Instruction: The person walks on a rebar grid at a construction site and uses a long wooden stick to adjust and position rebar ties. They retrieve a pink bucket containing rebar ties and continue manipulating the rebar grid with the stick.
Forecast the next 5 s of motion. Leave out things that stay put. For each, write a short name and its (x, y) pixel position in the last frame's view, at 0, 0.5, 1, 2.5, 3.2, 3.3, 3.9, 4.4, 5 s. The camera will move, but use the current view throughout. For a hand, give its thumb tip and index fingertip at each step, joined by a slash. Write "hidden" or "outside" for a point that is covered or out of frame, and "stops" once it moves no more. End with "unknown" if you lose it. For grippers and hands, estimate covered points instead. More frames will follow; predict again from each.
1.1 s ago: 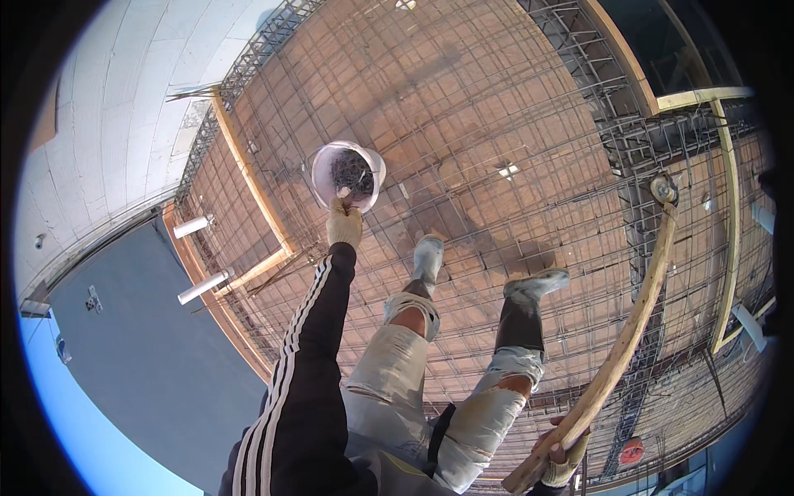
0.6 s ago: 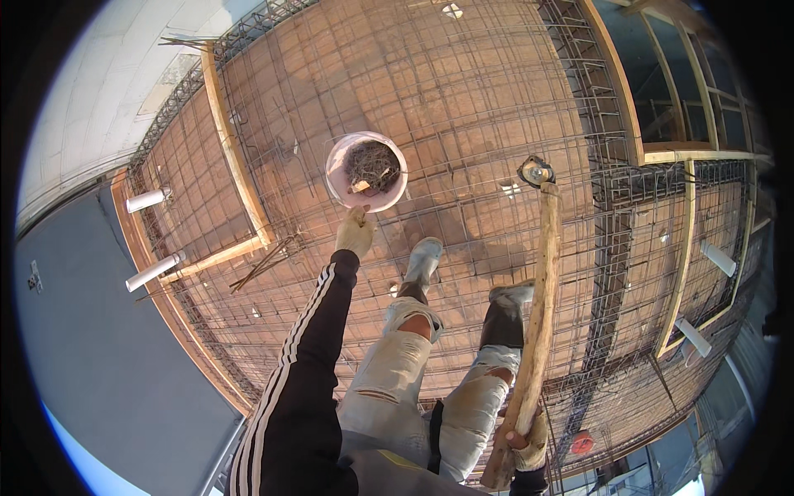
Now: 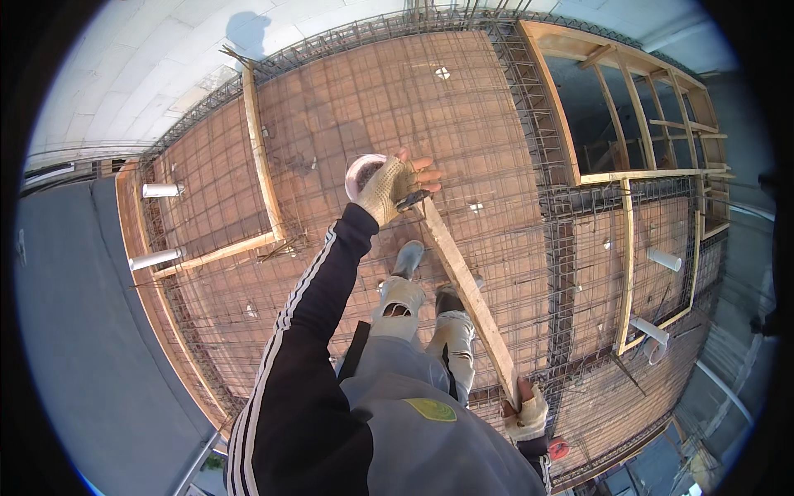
long wooden stick with metal head: (473, 298) (444, 329) (420, 337) (456, 319) (469, 322) (472, 320) (469, 311) (466, 300) (454, 299)
left hand: (403, 154)/(426, 166) (375, 200)/(393, 210) (328, 195)/(359, 201) (352, 230)/(364, 219) (372, 219)/(382, 210) (375, 216)/(384, 207) (376, 210)/(383, 198) (372, 201)/(377, 192) (344, 202)/(344, 196)
right hand: (508, 403)/(521, 379) (487, 430)/(497, 409) (475, 449)/(477, 418) (511, 427)/(507, 402) (505, 442)/(510, 404) (504, 443)/(513, 404) (501, 420)/(507, 394) (498, 412)/(503, 387) (489, 413)/(499, 384)

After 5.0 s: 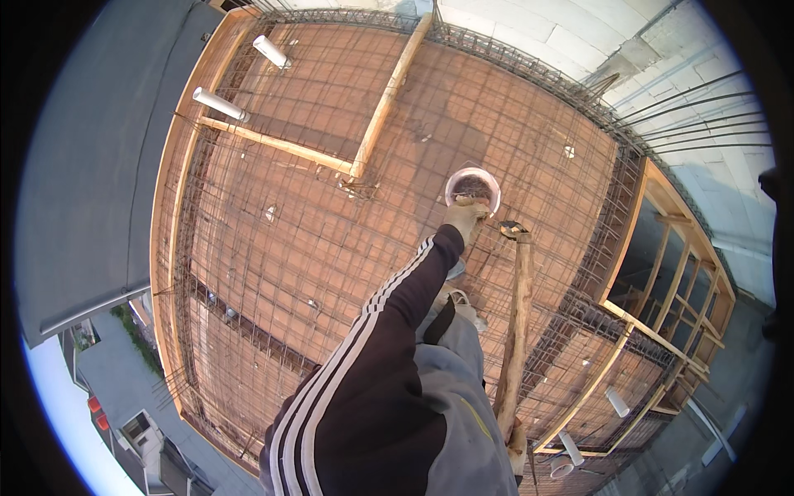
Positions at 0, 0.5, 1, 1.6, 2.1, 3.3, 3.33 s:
long wooden stick with metal head: (517, 335) (533, 349) (527, 364) (524, 334) (526, 339) (449, 400) (446, 399)
left hand: (483, 206)/(486, 202) (461, 186)/(461, 184) (469, 175)/(472, 177) (509, 262)/(510, 269) (535, 315)/(531, 313) (490, 280)/(489, 275) (481, 273)/(481, 268)
right hand: (495, 432)/(509, 414) (489, 447)/(506, 428) (476, 448)/(496, 434) (477, 431)/(497, 411) (480, 428)/(497, 414) (403, 401)/(404, 403) (401, 398)/(401, 400)

